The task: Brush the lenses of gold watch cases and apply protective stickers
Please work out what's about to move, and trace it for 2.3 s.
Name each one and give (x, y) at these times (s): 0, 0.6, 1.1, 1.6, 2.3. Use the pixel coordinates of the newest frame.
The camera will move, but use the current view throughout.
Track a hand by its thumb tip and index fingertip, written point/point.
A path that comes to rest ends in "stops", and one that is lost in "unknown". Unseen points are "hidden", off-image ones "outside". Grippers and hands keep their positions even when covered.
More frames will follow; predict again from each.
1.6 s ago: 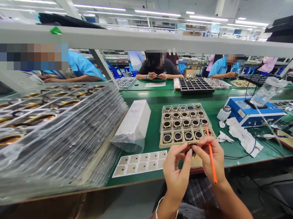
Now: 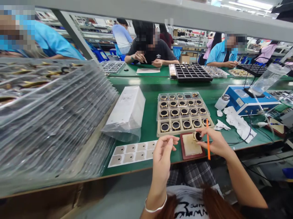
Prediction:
orange stick tool: (208, 140) (201, 144) (192, 146) (161, 136) (155, 139)
gold watch case: (198, 136) (192, 142) (192, 142) (192, 142) hidden
left hand: (172, 139)/(173, 140) (174, 141)/(175, 143) (195, 158)/(195, 165) (165, 146)/(174, 151) (161, 147)/(171, 150)
right hand: (197, 143)/(202, 139) (193, 147)/(195, 146) (189, 159)/(175, 144) (191, 151)/(189, 140) (169, 148)/(163, 132)

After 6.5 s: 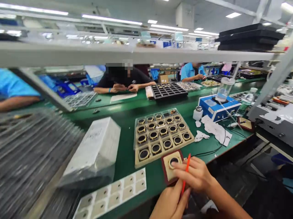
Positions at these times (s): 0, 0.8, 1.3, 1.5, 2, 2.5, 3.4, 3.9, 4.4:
orange stick tool: (186, 173) (193, 154) (189, 158) (187, 159) (183, 166) (183, 162) (172, 110) (175, 112) (175, 112)
gold watch case: (174, 162) (174, 162) (174, 162) (174, 162) (174, 162) (174, 163) (167, 114) stops
left hand: (189, 190)/(190, 196) (193, 215)/(192, 205) (192, 213)/(192, 203) (191, 213)/(192, 203) (188, 213)/(191, 202) outside/(185, 206) unknown
right hand: (181, 179)/(174, 174) (185, 155)/(183, 167) (181, 159)/(180, 170) (178, 160)/(180, 171) (177, 165)/(177, 173) (175, 171)/(175, 169) (168, 109)/(171, 110) (172, 111)/(175, 111) (173, 113)/(174, 112)

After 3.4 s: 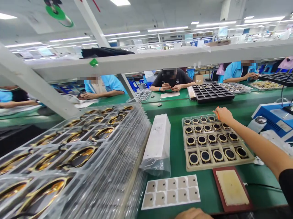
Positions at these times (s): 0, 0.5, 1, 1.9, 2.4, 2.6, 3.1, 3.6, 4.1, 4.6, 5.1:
orange stick tool: (217, 114) (220, 117) (220, 117) (261, 192) (282, 216) (278, 214) (267, 212) (267, 212) (281, 205) (274, 193) (259, 179)
gold watch case: hidden hidden hidden (240, 201) outside (251, 217) (241, 204) (245, 203) (253, 188) (258, 195) (243, 177)
right hand: (214, 113)/(216, 113) (218, 115)/(219, 115) (219, 117)/(219, 116) (244, 189)/(242, 189) (251, 210)/(255, 204) (246, 207)/(254, 204) (240, 197)/(248, 199) (240, 192)/(247, 196) (253, 187)/(267, 194) (269, 209)/(261, 187) (244, 185)/(251, 176)

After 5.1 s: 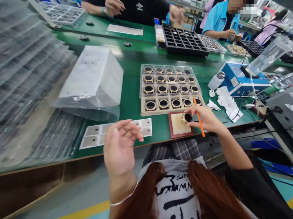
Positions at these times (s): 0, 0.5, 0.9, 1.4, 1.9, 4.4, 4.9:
orange stick tool: (199, 118) (189, 120) (189, 120) (159, 124) (152, 127) hidden hidden
gold watch case: (188, 117) (182, 121) (181, 121) (181, 121) (181, 121) hidden (180, 121)
left hand: (115, 130)/(128, 124) (134, 130)/(136, 127) (155, 128)/(158, 128) (163, 132)/(165, 137) (156, 133)/(156, 139) unknown
right hand: (187, 124)/(194, 117) (183, 128)/(186, 122) (182, 128)/(184, 122) (178, 131)/(173, 106) (181, 127)/(178, 111) (156, 124)/(147, 118) (182, 93)/(169, 95)

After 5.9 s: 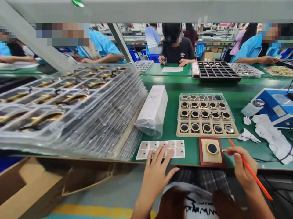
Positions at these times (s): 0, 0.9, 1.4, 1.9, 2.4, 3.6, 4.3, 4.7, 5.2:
orange stick tool: (250, 169) (238, 157) (234, 156) (230, 155) (245, 172) (236, 109) (240, 117) stops
white sticker sheet: (161, 150) (159, 156) (160, 160) (156, 162) (150, 164) (171, 98) (171, 109) (171, 109) (167, 122)
left hand: (175, 165)/(174, 149) (177, 162)/(176, 175) (179, 169)/(181, 183) (180, 169)/(179, 184) (180, 165)/(179, 178) (196, 113)/(193, 116) (196, 115)/(193, 113) (191, 113)/(190, 111) (188, 118)/(186, 112)
right hand: (236, 154)/(229, 153) (225, 153)/(219, 159) (222, 153)/(217, 158) (219, 152)/(215, 158) (225, 157)/(219, 156) (234, 106)/(231, 107) (199, 117)/(195, 108) (198, 116)/(194, 109) (197, 118)/(193, 113)

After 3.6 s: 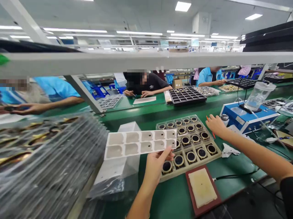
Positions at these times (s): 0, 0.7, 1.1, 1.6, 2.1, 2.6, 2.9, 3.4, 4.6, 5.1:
orange stick tool: (211, 127) (217, 135) stops
white sticker sheet: (142, 143) (143, 158) (144, 158) (141, 178) (158, 175) (158, 172) (155, 176) (134, 155) (162, 144) (162, 144)
translucent protective sticker: hidden hidden hidden hidden hidden hidden (174, 150) (185, 133) (186, 154) (184, 156)
left hand: (175, 149)/(173, 151) (176, 151)/(173, 148) (169, 150)/(169, 146) (168, 156)/(166, 149) (172, 154)/(175, 147) (172, 152)/(177, 151) (170, 156)/(167, 151) (161, 147)/(161, 147) (188, 155)/(186, 155) (184, 158)/(181, 161)
right hand: (209, 125)/(208, 126) (178, 154)/(171, 146) (177, 153)/(171, 147) (177, 155)/(170, 152) (178, 155)/(171, 155) (177, 155)/(173, 156) (178, 152)/(173, 154) (188, 131)/(188, 132) (194, 159)/(188, 163) (198, 158)/(193, 156)

